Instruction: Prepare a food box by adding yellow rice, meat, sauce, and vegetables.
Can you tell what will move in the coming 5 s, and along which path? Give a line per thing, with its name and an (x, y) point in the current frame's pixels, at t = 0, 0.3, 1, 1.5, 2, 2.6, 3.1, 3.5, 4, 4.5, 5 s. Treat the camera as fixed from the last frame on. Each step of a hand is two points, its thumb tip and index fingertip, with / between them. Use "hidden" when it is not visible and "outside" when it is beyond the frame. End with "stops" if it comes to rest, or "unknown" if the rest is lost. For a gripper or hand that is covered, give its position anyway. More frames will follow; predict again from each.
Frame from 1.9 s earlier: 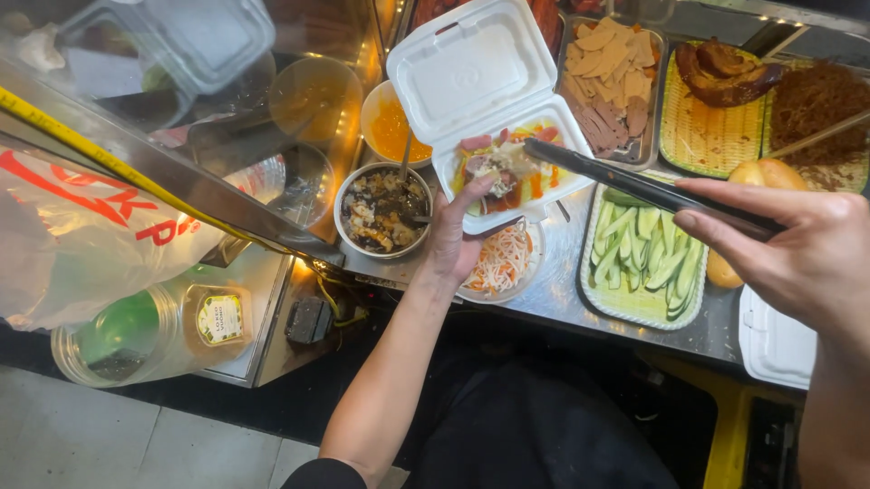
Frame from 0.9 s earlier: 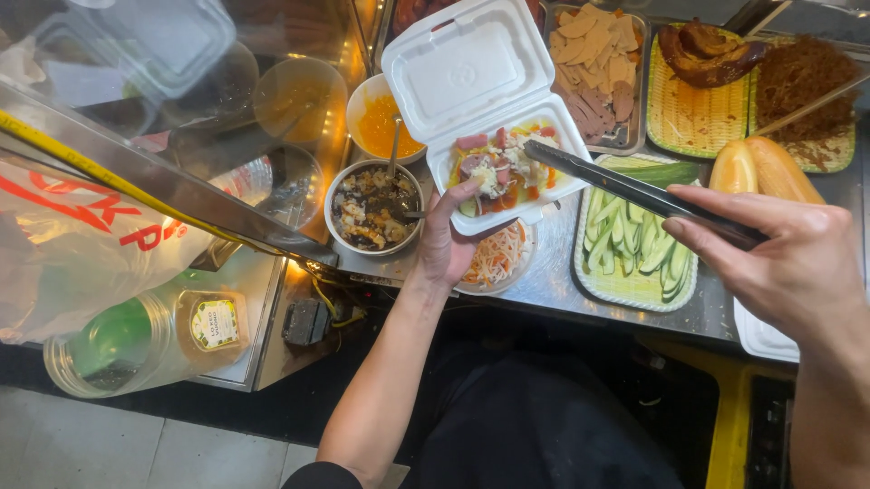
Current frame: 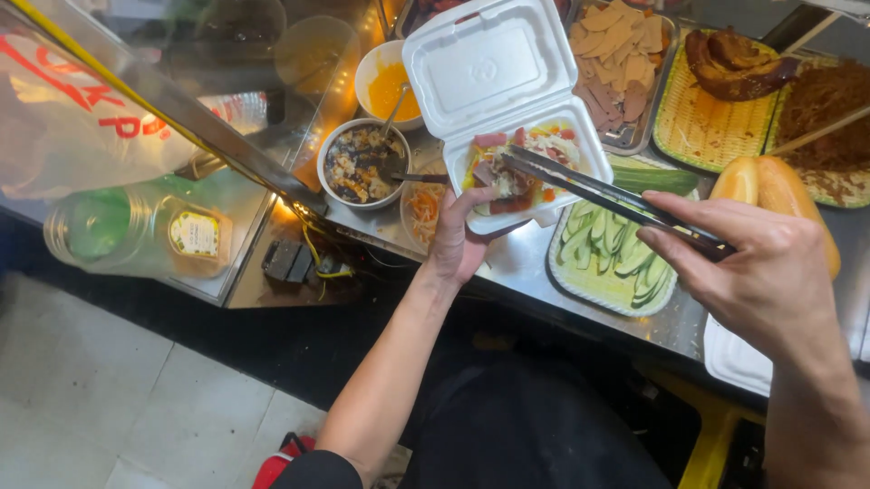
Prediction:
white foam clamshell food box: (506, 114) (509, 173) (449, 206) (420, 209) (336, 249) (300, 277) (305, 265) (298, 261) (295, 265) (298, 258) (295, 287)
metal tongs: (614, 200) (659, 265) (531, 351) (536, 302) (612, 255) (633, 248) stops
ladle with dark brown handle: (411, 177) (411, 177) (411, 177) (411, 177) (411, 177) (422, 168) (418, 135) (423, 125) (424, 115) (455, 186) (452, 154)
left hand: (489, 190)/(497, 151) (470, 232)/(500, 201) (397, 262)/(442, 229) (375, 264)/(422, 231) (299, 318)/(334, 272) (279, 351)/(307, 302) (289, 343)/(311, 294) (287, 340)/(308, 288) (284, 346)/(302, 295) (298, 330)/(309, 277) (289, 373)/(311, 305)
right hand: (648, 234)/(656, 193) (666, 269)/(666, 225) (585, 326)/(573, 293) (598, 299)/(598, 258) (629, 272)/(647, 252) (441, 160)/(436, 159) (454, 128)/(446, 120) (466, 106)/(459, 104) (474, 97)/(464, 98) (549, 144)/(535, 158) (616, 149)/(581, 150)

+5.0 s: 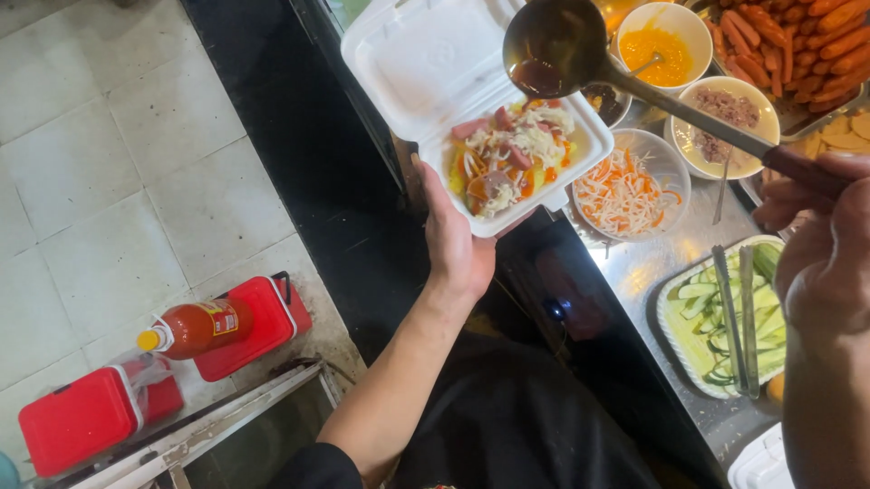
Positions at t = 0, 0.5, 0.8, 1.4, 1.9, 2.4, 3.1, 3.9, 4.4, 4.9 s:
white foam clamshell food box: (476, 106) (457, 102) (476, 96) (379, 91) (279, 91) (307, 83) (320, 76) (335, 72) (349, 79) (537, 161)
ladle with dark brown handle: (687, 111) (657, 163) (690, 142) (606, 108) (610, 125) (614, 142) stops
left hand: (418, 167)/(458, 137) (408, 157)/(443, 128) (416, 159)/(457, 129) (328, 158)/(374, 124) (242, 158)/(281, 120) (265, 152)/(307, 114) (276, 142)/(319, 108) (274, 132)/(325, 104) (276, 139)/(330, 108) (436, 162)/(487, 164)
right hand: (857, 205)/(812, 189) (868, 282)/(821, 255) (845, 222)/(813, 209) (622, 150)/(623, 134) (545, 44)/(538, 27) (402, 9)/(398, 7) (449, 26)/(443, 29) (353, 57)/(337, 49) outside (616, 58)/(574, 66)

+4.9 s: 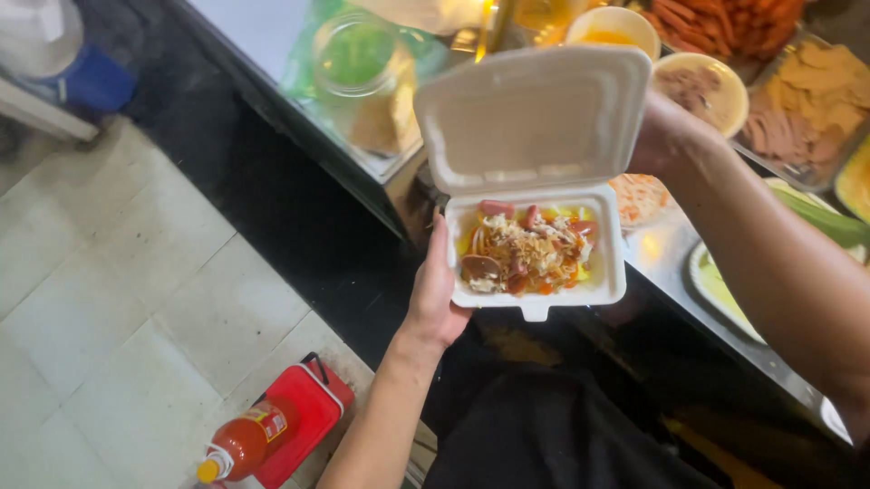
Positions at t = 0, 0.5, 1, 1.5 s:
white foam clamshell food box: (530, 187) (734, 261) (713, 279) (469, 250)
left hand: (439, 219)/(485, 204) (654, 236)/(701, 227) (680, 278)/(693, 262) (448, 253)/(449, 238)
right hand: (572, 79)/(534, 93) (764, 258)/(738, 224) (735, 293)/(736, 234) (547, 232)/(538, 195)

